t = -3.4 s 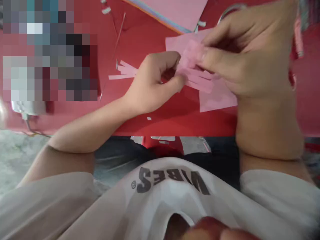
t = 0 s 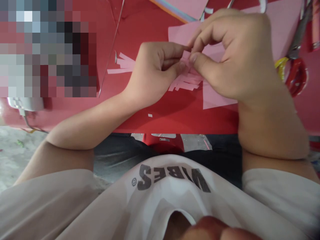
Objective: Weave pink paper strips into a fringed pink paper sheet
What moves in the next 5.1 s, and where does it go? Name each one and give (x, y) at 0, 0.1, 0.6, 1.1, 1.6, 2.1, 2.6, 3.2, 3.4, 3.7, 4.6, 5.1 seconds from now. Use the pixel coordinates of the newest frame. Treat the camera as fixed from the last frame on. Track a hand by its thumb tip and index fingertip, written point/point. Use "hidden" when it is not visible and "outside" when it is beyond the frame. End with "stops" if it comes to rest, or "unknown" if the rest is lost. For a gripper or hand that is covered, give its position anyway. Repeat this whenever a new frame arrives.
fringed pink paper with woven strips: (187, 73) (188, 73) (188, 73) (186, 77) (194, 40) (201, 15) (201, 5) outside outside outside (173, 33) (173, 36)
right hand: (194, 57)/(194, 61) (195, 55)/(194, 59) (200, 58)/(195, 60) (193, 60)/(195, 62) (213, 11)/(215, 16) outside outside outside/(235, 5) (240, 23)/outside (238, 17)/(236, 1) (208, 31)/(208, 40) (210, 31)/(210, 39)

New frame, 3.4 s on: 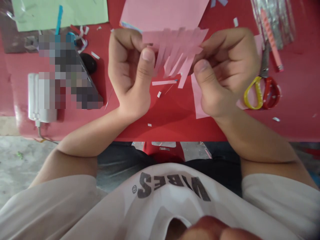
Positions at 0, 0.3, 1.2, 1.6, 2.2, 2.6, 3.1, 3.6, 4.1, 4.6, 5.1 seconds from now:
fringed pink paper with woven strips: (173, 52) (175, 51) (164, 68) (164, 70) (164, 71) (165, 72) (168, 66) (166, 64) (168, 64) (172, 73) (173, 72)
left hand: (142, 48)/(148, 55) (147, 52)/(155, 48) (180, 78)/(176, 83) (180, 78)/(178, 79) (178, 82)/(176, 79) (180, 83)/(168, 84) (177, 79)/(169, 72) (174, 72)/(167, 76) (175, 72)/(166, 80) (182, 82)/(167, 90) (178, 79)/(165, 90)
right hand: (203, 67)/(204, 50) (202, 63)/(202, 53) (186, 69)/(188, 73) (187, 70)/(189, 73) (185, 70)/(187, 74) (186, 70)/(188, 74) (191, 66)/(190, 70) (192, 67)/(189, 70) (204, 59)/(203, 46) (186, 77)/(180, 61) (190, 77)/(182, 61)

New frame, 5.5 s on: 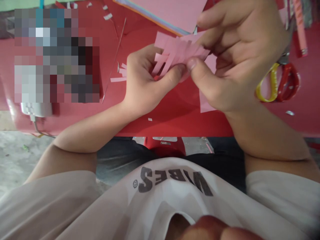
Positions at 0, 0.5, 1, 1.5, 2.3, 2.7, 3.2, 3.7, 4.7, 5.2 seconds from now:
fringed pink paper with woven strips: (178, 53) (181, 50) (180, 52) (180, 57) (183, 55) (183, 57) (176, 39) (175, 40) (180, 40) (180, 40)
left hand: (190, 66)/(173, 77) (181, 64)/(165, 71) (185, 61)/(166, 74) (180, 66)/(175, 75) (187, 64)/(170, 76) (183, 59)/(167, 75) (159, 38)/(156, 57) (161, 40)/(155, 58) (163, 45)/(161, 61) (160, 45)/(157, 59)
right hand: (184, 67)/(198, 23) (187, 67)/(197, 29) (194, 56)/(191, 43) (193, 55)/(192, 45) (187, 64)/(198, 28) (199, 59)/(218, 4) (189, 68)/(203, 35) (193, 58)/(191, 62) (198, 49)/(199, 52) (192, 57)/(202, 47)

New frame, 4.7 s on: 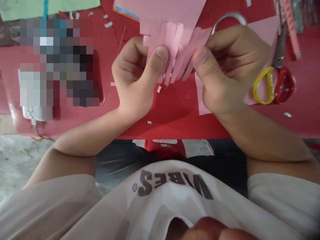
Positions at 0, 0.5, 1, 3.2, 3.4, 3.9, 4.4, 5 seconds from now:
fringed pink paper with woven strips: (176, 48) (176, 48) (170, 63) (181, 77) (180, 76) (178, 74) (179, 75) (176, 75)
left hand: (160, 53)/(158, 67) (157, 53)/(155, 65) (170, 69)/(166, 58) (179, 76)/(187, 67) (177, 74)/(183, 64) (177, 77)/(185, 63) (180, 79)/(183, 65) (179, 87)/(186, 65)
right hand: (193, 56)/(195, 59) (188, 64)/(198, 54) (196, 56)/(198, 59) (220, 44)/(212, 57) (196, 62)/(192, 60) (188, 70)/(185, 65) (187, 70)/(187, 65) (187, 68)/(186, 56)

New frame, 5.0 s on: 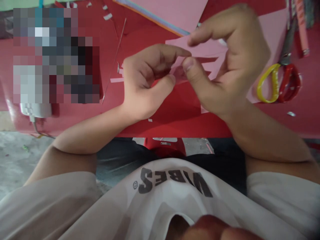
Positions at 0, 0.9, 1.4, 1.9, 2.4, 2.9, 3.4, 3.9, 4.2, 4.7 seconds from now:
fringed pink paper with woven strips: (180, 70) (195, 38) (193, 42) (192, 45) (192, 49) (191, 48) (180, 59) (176, 100) (176, 102) (174, 102)
left hand: (182, 83)/(191, 59) (181, 66)/(175, 54) (171, 63)/(173, 54) (176, 57)/(178, 54) (180, 50)/(171, 64) (179, 55)/(171, 65) (183, 57)/(169, 71) (172, 95)/(173, 96) (172, 96)/(177, 90) (157, 73)/(157, 65)
right hand: (191, 62)/(191, 50) (219, 30)/(215, 34) (189, 54)/(196, 47) (186, 59)/(195, 52) (182, 63)/(187, 53) (186, 60)/(189, 59) (180, 64)/(182, 60) (199, 28)/(195, 37) (191, 75)/(193, 43) (197, 63)/(195, 49)

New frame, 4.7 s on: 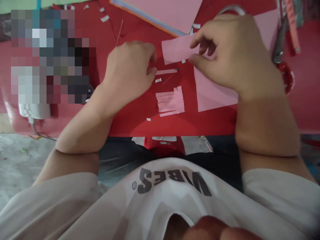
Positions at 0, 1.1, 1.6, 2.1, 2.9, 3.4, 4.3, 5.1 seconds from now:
white tape roll: (232, 20) (199, 31) (205, 37) (203, 36) (228, 16) (229, 7) stops
small piece of white tape: hidden hidden hidden hidden (183, 29) (203, 44) (207, 45) (213, 43)
left hand: (154, 72)/(154, 65) (184, 81)/(191, 41) (180, 74)/(191, 43) (176, 64)/(181, 65) outside/(184, 36) (139, 45)/(203, 47) (143, 44)/(212, 46) (142, 41)/(211, 56)
right hand: (193, 62)/(191, 49) (187, 70)/(187, 65) (188, 57)/(195, 70) (183, 66)/(192, 73) (211, 24)/(215, 22) (201, 59)/(220, 72) (201, 60)/(221, 77) (206, 63)/(227, 73)

